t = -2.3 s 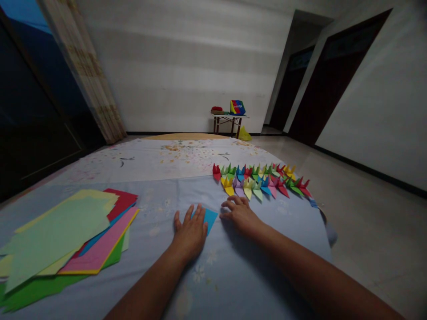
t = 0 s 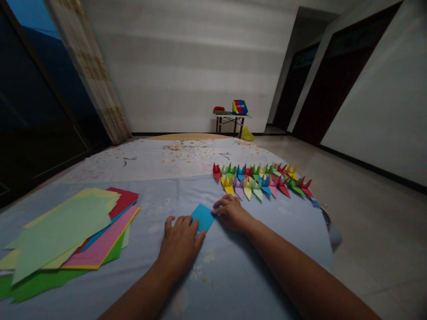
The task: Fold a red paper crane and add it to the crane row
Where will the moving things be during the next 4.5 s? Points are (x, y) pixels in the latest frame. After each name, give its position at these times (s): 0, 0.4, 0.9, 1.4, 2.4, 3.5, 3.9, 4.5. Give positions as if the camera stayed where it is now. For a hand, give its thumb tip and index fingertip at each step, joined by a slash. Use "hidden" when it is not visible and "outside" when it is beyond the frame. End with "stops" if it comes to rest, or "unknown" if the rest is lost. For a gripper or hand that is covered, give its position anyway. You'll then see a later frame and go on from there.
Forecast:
left hand: (202, 231)/(200, 228) (200, 234)/(203, 223) (200, 235)/(202, 220) (199, 235)/(203, 218) (203, 238)/(209, 225) (199, 238)/(209, 232) (198, 240)/(210, 234) (197, 242)/(210, 238)
right hand: (219, 216)/(210, 215) (216, 223)/(209, 215) (213, 225)/(207, 217) (213, 224)/(209, 214) (216, 217)/(214, 218) (210, 218)/(209, 215) stops

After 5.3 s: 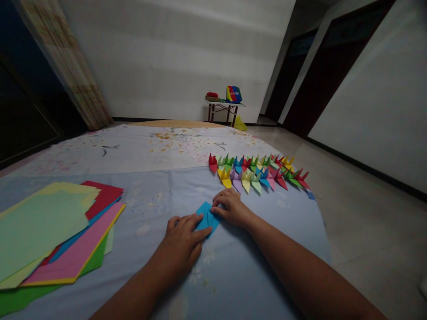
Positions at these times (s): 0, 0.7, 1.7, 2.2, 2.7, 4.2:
left hand: (194, 242)/(213, 230) (189, 245)/(212, 235) (191, 247)/(212, 238) (190, 247)/(211, 238) (193, 247)/(214, 239) (199, 236)/(205, 223)
right hand: (211, 210)/(213, 210) (211, 212)/(213, 209) (210, 213)/(211, 204) (213, 209)/(213, 205) (211, 216)/(214, 205) (206, 224)/(205, 209)

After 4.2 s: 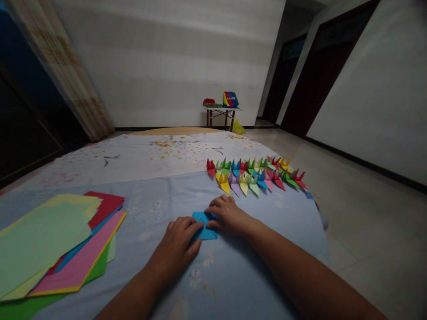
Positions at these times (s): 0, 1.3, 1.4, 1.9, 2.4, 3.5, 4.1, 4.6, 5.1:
left hand: (199, 241)/(205, 228) (189, 229)/(195, 226) (191, 226)/(196, 224) (196, 223)/(195, 222) (193, 225)/(192, 227) (187, 224)/(189, 227) (193, 219)/(191, 220) (192, 221)/(191, 216) (192, 244)/(197, 228)
right hand: (206, 229)/(205, 213) (207, 248)/(201, 232) (206, 246)/(201, 231) (213, 250)/(198, 232) (213, 251)/(196, 233) (204, 245)/(198, 230) (205, 245)/(197, 226) (206, 245)/(195, 231) (209, 239)/(197, 226)

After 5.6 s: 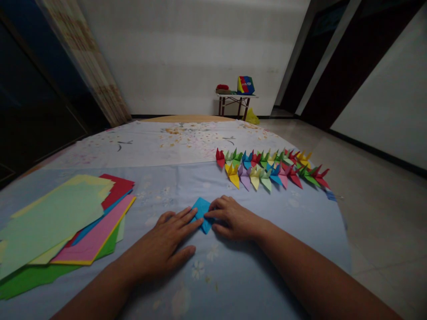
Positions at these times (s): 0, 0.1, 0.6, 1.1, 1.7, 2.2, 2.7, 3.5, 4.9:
left hand: (192, 250)/(203, 222) (193, 251)/(204, 222) (194, 251)/(205, 222) (194, 249)/(205, 221) (189, 251)/(202, 220) (185, 251)/(204, 229) (181, 250)/(206, 231) (181, 250)/(204, 233) (179, 263)/(207, 235)

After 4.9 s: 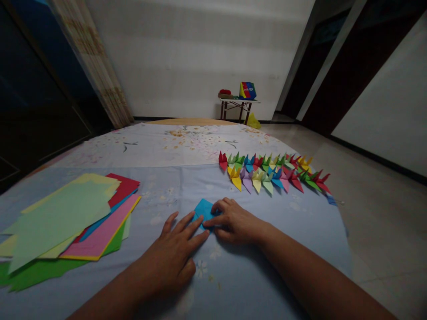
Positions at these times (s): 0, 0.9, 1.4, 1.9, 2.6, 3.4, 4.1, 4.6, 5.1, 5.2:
left hand: (183, 262)/(210, 235) (191, 244)/(201, 220) (189, 236)/(198, 215) (188, 247)/(207, 227) (182, 255)/(209, 237) (192, 264)/(213, 239) (203, 268)/(214, 239) (203, 263)/(215, 239) (203, 248)/(212, 242) (203, 243)/(212, 240)
right hand: (217, 234)/(203, 226) (217, 233)/(203, 226) (216, 234)/(202, 226) (222, 233)/(204, 224) (226, 236)/(208, 231) (217, 231)/(205, 226) (202, 218)/(194, 212) (215, 225)/(206, 221) (209, 208)/(210, 201) (209, 210)/(209, 203)

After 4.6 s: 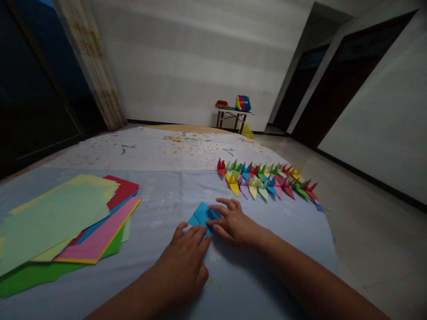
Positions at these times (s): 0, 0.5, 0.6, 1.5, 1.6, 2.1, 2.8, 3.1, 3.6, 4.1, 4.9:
folded blue origami paper: (203, 218) (204, 217) (204, 216) (204, 218) (204, 218) (204, 223) stops
left hand: (205, 264)/(215, 242) (205, 249)/(213, 244) (205, 244)/(213, 242) (202, 212)/(198, 211) (202, 212)/(199, 211) (202, 213)/(200, 211) (203, 212)/(201, 210) (204, 213)/(201, 210) (203, 212)/(200, 210) (205, 211)/(201, 210) (203, 207)/(203, 213)
right hand: (216, 228)/(207, 224) (209, 212)/(209, 205) (208, 214)/(209, 207) (208, 214)/(207, 207) (208, 213)/(207, 207) (206, 214)/(206, 209) (204, 215)/(205, 209) (207, 214)/(207, 209) (203, 213)/(205, 209) (209, 213)/(206, 209) (207, 213)/(204, 211)

